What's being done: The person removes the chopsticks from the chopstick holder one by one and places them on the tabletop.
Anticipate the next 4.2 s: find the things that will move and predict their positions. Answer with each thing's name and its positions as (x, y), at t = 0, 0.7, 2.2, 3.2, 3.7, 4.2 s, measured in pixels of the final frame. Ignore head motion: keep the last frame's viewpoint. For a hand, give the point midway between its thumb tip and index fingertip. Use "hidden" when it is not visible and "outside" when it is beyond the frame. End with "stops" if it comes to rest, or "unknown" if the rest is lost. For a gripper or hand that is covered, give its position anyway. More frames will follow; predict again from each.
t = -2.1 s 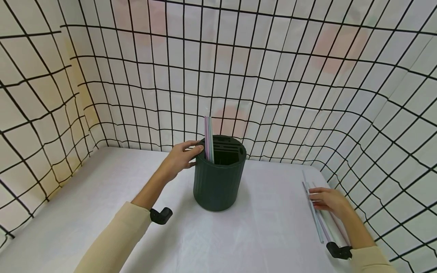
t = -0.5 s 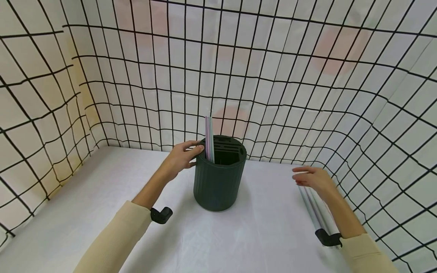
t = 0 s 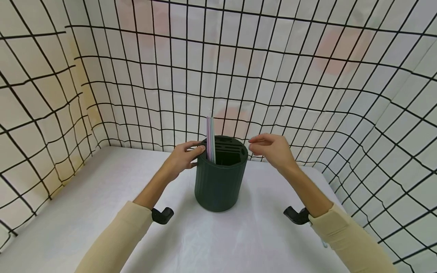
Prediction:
light green chopstick: (214, 149) (214, 149) (226, 127) (276, 129) (299, 163) (307, 191)
right hand: (252, 145) (217, 143) (229, 121) (284, 114) (302, 145) (308, 170)

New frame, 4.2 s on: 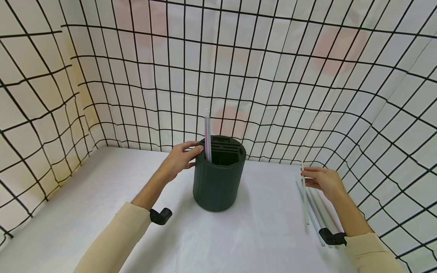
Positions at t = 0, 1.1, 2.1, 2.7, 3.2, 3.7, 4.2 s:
light green chopstick: (305, 190) (304, 208) (305, 211) (305, 214) stops
right hand: (306, 169) (302, 194) (302, 196) (294, 175) (257, 147) (223, 141) (213, 145)

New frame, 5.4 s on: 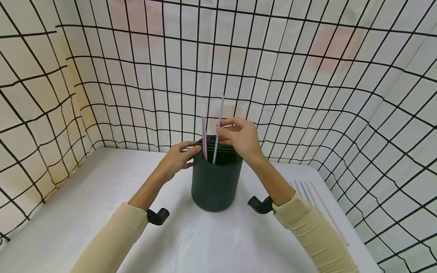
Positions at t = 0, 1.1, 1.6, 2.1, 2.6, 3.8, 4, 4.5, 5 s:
light blue chopstick: (218, 130) (269, 133) (289, 163) (298, 193) (298, 205) (297, 211) stops
right hand: (221, 128) (272, 118) (291, 145) (296, 173) (295, 190) (296, 195) (297, 192) (278, 161) (229, 138)

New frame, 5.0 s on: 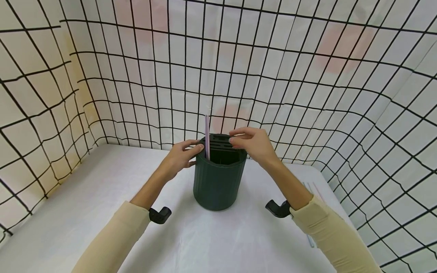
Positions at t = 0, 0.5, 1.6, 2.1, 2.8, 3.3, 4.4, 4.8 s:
pink chopstick: (209, 146) (209, 146) (219, 132) (247, 109) (286, 129) (297, 168) (298, 209) (297, 212)
right hand: (234, 137) (212, 143) (221, 129) (248, 103) (287, 113) (296, 148) (292, 191) (292, 196)

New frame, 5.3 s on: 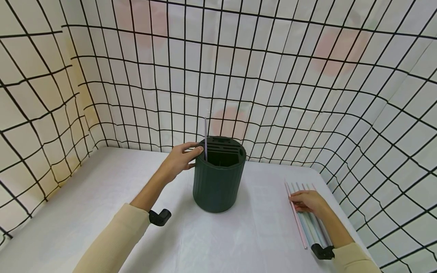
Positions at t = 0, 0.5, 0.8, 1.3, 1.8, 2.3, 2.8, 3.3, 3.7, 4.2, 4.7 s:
lavender chopstick: (206, 148) (206, 148) (206, 148) (206, 148) (206, 148) (206, 147) (208, 142) (225, 129) (248, 114) (279, 124) (291, 159)
right hand: (291, 198) (294, 193) (286, 171) (239, 145) (214, 146) (208, 147) (211, 145) (227, 127) (252, 107) (282, 113) (293, 145)

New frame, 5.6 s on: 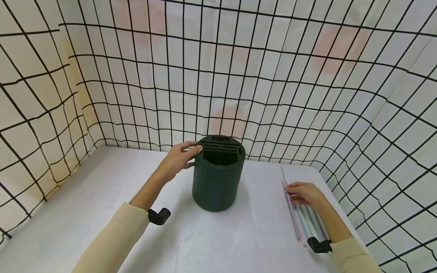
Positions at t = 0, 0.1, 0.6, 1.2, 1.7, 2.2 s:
lavender chopstick: (290, 202) (290, 204) (290, 209) (289, 211) stops

